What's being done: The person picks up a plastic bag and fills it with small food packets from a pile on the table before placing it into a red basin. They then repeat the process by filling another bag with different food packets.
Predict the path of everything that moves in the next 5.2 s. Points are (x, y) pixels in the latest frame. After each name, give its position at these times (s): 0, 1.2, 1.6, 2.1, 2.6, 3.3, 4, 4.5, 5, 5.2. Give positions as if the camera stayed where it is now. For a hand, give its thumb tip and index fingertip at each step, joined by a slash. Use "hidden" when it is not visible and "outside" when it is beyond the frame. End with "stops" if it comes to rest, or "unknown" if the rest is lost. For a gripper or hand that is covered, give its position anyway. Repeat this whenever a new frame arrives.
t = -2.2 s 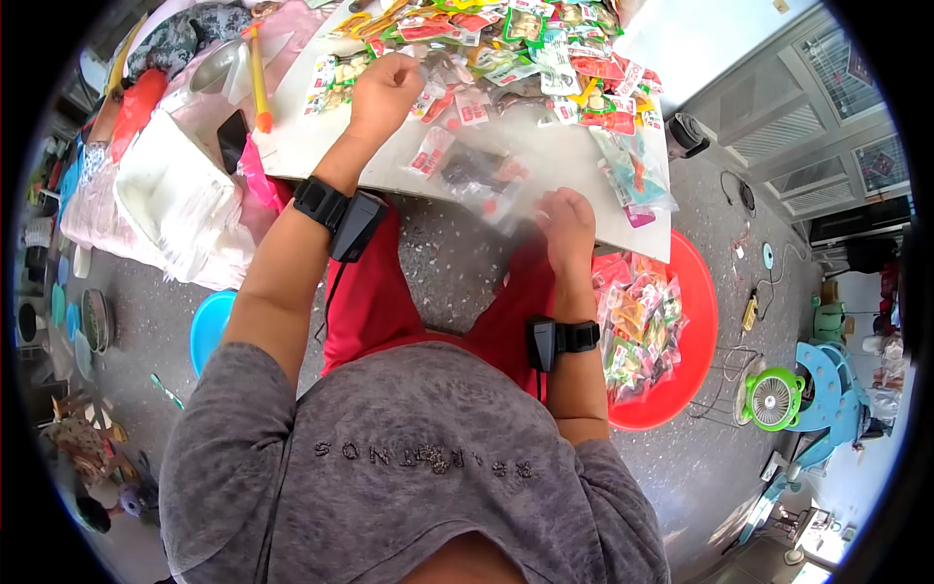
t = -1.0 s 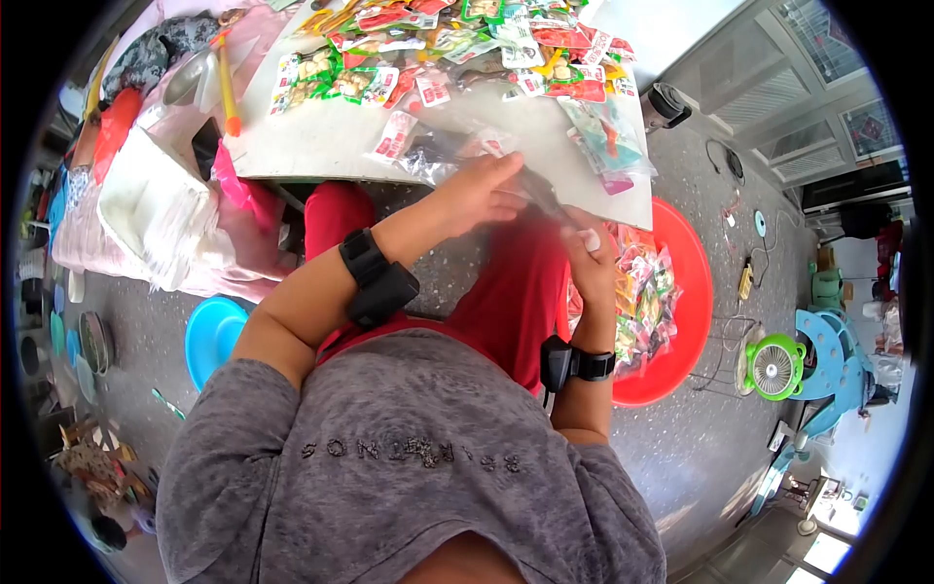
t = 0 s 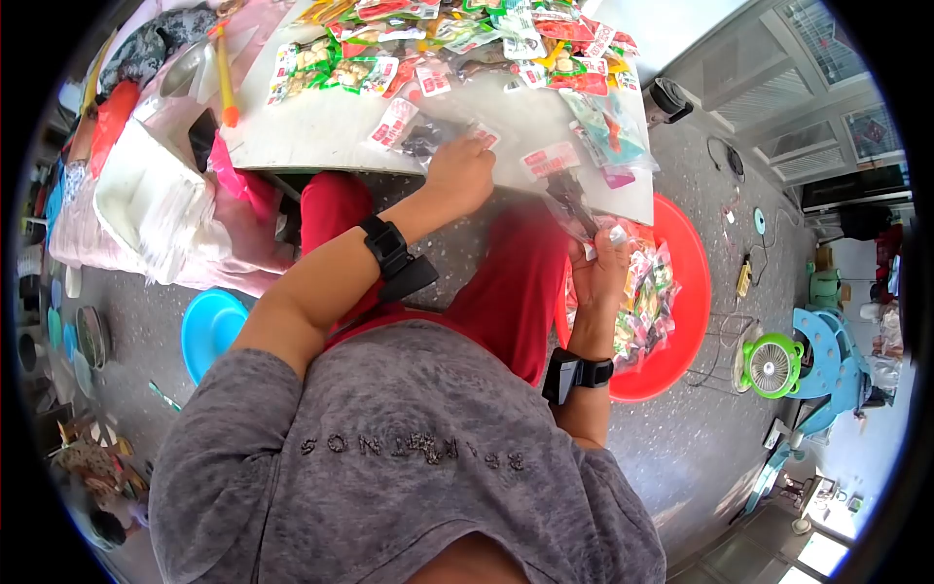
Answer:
clear plastic bag: (426, 142) (428, 145) (433, 142) (454, 143) (481, 159) (475, 249) (626, 284) (628, 334) (618, 332) (618, 332)
clear packet of dark food with red and white label: (569, 194) (458, 142) (446, 130) hidden hidden hidden hidden hidden hidden hidden
left hand: (486, 175)/(483, 160) (484, 192)/(489, 180) (491, 184)/(497, 172) (456, 203)/(466, 181) (450, 131)/(458, 126) (470, 229)/(478, 223) (425, 234)/(432, 219) (403, 248)/(405, 240) (404, 244)/(403, 237) (413, 243)/(415, 236)
right hand: (605, 229)/(605, 220) (511, 179)/(504, 180) (476, 178)/(479, 182) (509, 185)/(514, 174) (517, 182)/(555, 129) (494, 264)/(496, 242) (658, 300)/(656, 296) (649, 348)/(647, 348) (642, 359)/(642, 364) (615, 345)/(616, 347)

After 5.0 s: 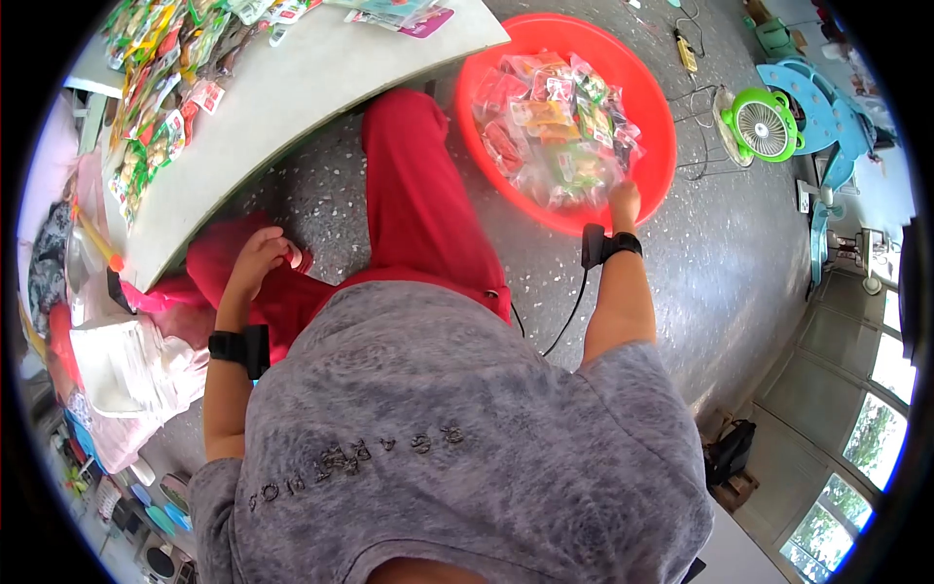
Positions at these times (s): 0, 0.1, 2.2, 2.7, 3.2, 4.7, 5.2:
clear plastic bag: hidden hidden hidden hidden hidden (143, 242) (164, 224)
right hand: (614, 181)/(617, 185) (578, 181)/(581, 182) (133, 489)/(72, 445) (119, 424)/(94, 380) (179, 302)/(172, 284) (184, 194)/(189, 187) (191, 175)/(195, 182)

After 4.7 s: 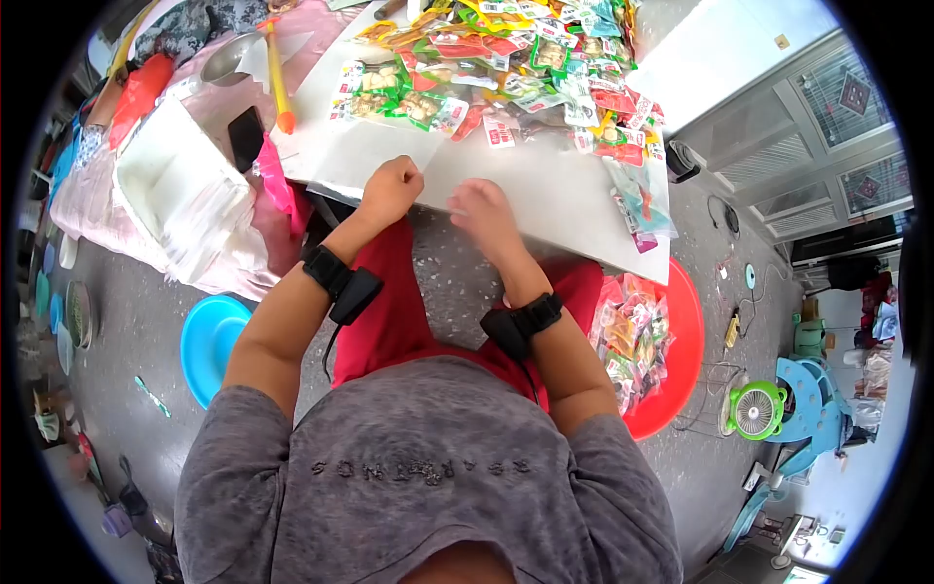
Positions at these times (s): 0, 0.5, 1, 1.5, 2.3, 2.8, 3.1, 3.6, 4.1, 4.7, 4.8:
clear plastic bag: (368, 158) (397, 172) (403, 169) (395, 155) (408, 166) (405, 168) (403, 166) (403, 166) (405, 168) (414, 167) (419, 167)
clear packet of dark food with red and white label: hidden hidden hidden hidden (526, 115) (518, 129) (554, 164) (518, 210) (498, 201) (494, 207) (481, 182)
left hand: (417, 179)/(410, 182) (449, 194)/(447, 201) (433, 177)/(432, 179) (436, 178)/(436, 175) (461, 190)/(454, 189) (461, 189)/(454, 189) (460, 187)/(455, 187) (457, 189)/(458, 179) (466, 191)/(469, 184) (474, 202)/(479, 196) (478, 205)/(484, 197)
right hand: (464, 189)/(462, 186) (464, 176)/(457, 182) (467, 179)/(461, 185) (505, 161)/(501, 161) (533, 130)/(543, 121) (540, 136)/(541, 133) (576, 187)/(579, 182) (554, 216)/(556, 213) (528, 194)/(529, 187) (517, 213)/(512, 208) (516, 206)/(512, 196)

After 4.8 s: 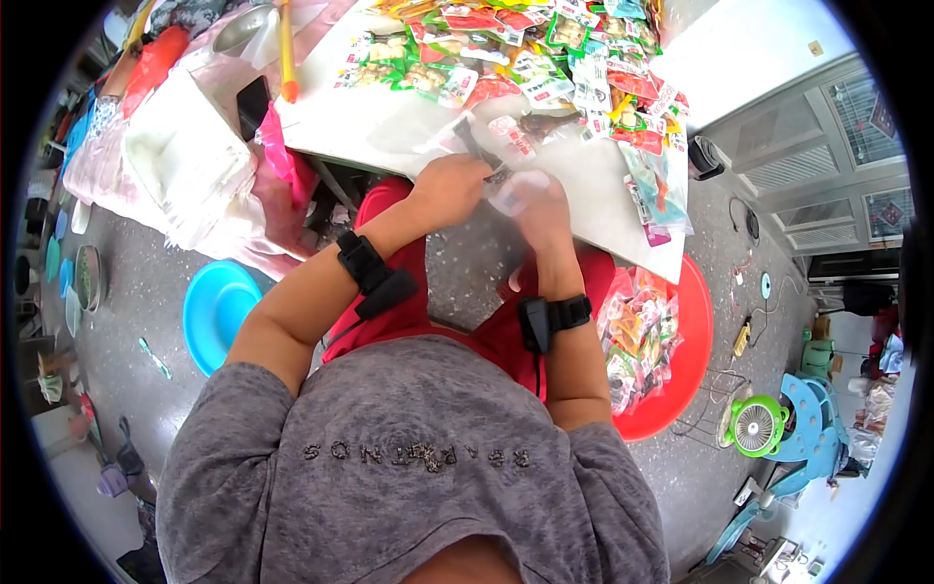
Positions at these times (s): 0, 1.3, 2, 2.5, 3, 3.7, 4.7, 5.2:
clear plastic bag: (416, 139) (432, 130) (432, 130) (426, 134) (428, 139) (434, 146) (454, 161) (454, 161)
clear packet of dark food with red and white label: (480, 156) (434, 123) (434, 123) (434, 123) (434, 126) hidden hidden hidden
clear packet of dark food with red and white label: (539, 127) (542, 124) (584, 174) (556, 200) (522, 204) (455, 151) hidden hidden
left hand: (475, 180)/(482, 172) (514, 168)/(513, 143) (539, 163)/(546, 161) (474, 179)/(464, 155) (467, 180)/(462, 178) (470, 190)/(468, 185) (491, 102)/(490, 82) (499, 73)/(487, 67)
right hand: (517, 184)/(514, 173) (543, 155)/(549, 150) (598, 186)/(623, 172) (601, 218)/(600, 216) (564, 222)/(561, 220) (508, 172)/(519, 159) (534, 168)/(537, 161) (534, 169)/(534, 161)

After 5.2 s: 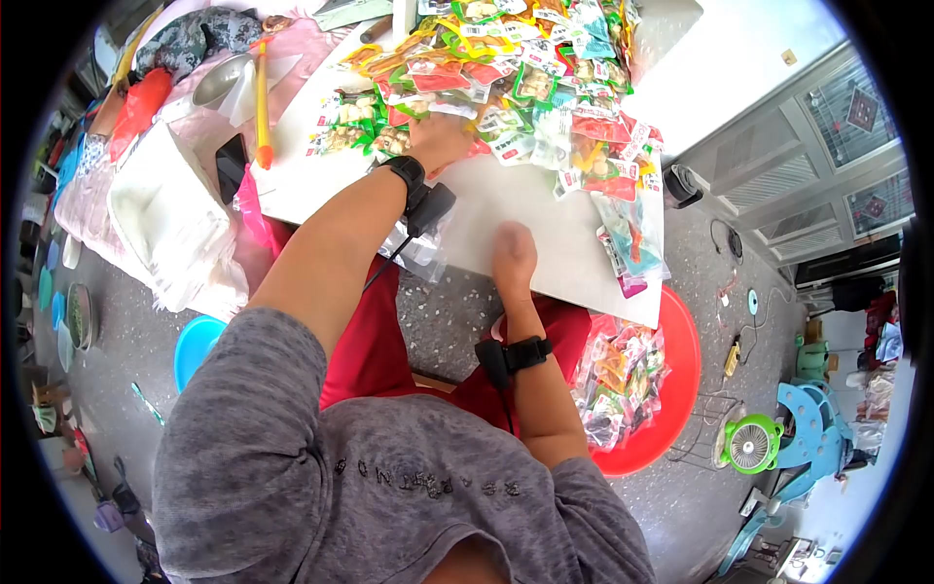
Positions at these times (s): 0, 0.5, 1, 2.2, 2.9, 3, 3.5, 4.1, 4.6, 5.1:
clear plastic bag: (419, 245) (419, 245) (419, 245) (419, 245) (381, 215) (385, 217) (384, 218) (384, 222) (378, 217) (391, 213)
clear packet of dark food with red and white label: hidden hidden hidden (501, 278) (525, 277) (527, 275) (492, 273) (467, 244) (420, 220) hidden
left hand: (467, 133)/(455, 126) (452, 119)/(452, 112) (490, 100)/(486, 98) (468, 265)/(478, 254) (450, 256)/(440, 222) (445, 261)/(440, 228) (429, 251)/(428, 238) (437, 259)/(434, 247) (430, 259)/(431, 248) (429, 274)/(436, 253)
right hand: (503, 235)/(504, 226) (503, 234)/(504, 227) (509, 234)/(510, 226) (551, 297)/(527, 284) (566, 298)/(558, 296) (566, 294)/(557, 292) (533, 289)/(523, 287) (501, 259)/(491, 257) (460, 246)/(459, 264) (457, 234)/(453, 231)

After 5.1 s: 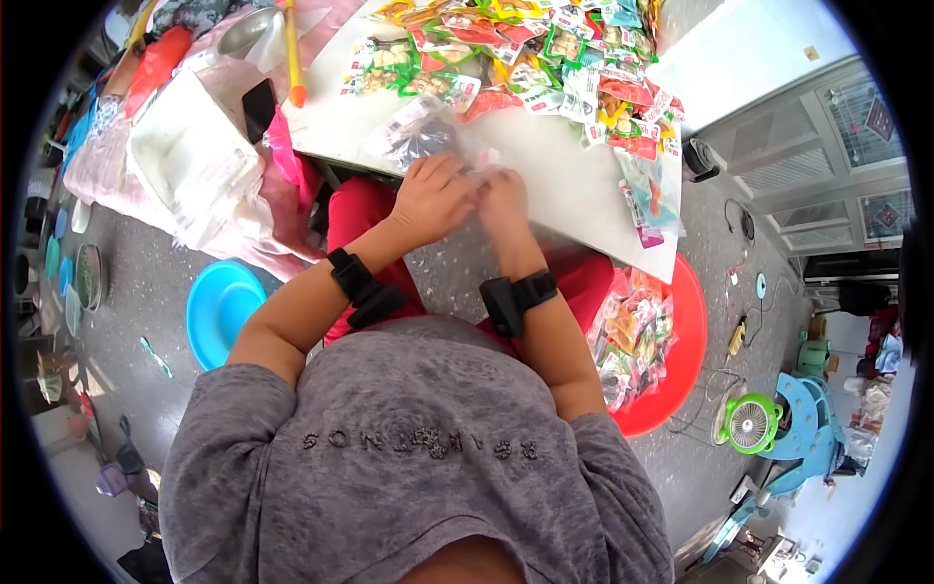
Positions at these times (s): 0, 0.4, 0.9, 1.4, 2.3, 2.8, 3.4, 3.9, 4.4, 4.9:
clear plastic bag: (432, 142) (439, 145) (484, 186) (504, 223) (521, 301) (653, 327) (623, 330) hidden hidden hidden
left hand: (463, 203)/(472, 181) (443, 197)/(458, 178) (455, 142)/(462, 140) (495, 183)/(503, 172) (504, 291)/(516, 275) (485, 221)/(490, 201) (420, 226)/(421, 218) (402, 216)/(403, 207) (248, 152)/(239, 139) (197, 174)/(195, 173)
right hand: (490, 168)/(487, 166) (495, 173)/(492, 170) (518, 208)/(543, 149) (495, 234)/(510, 204) (537, 295)/(537, 286) (662, 345)/(664, 336) (620, 351)/(625, 352) (615, 326)/(614, 326) (586, 258)/(588, 251) (588, 257)/(590, 250)

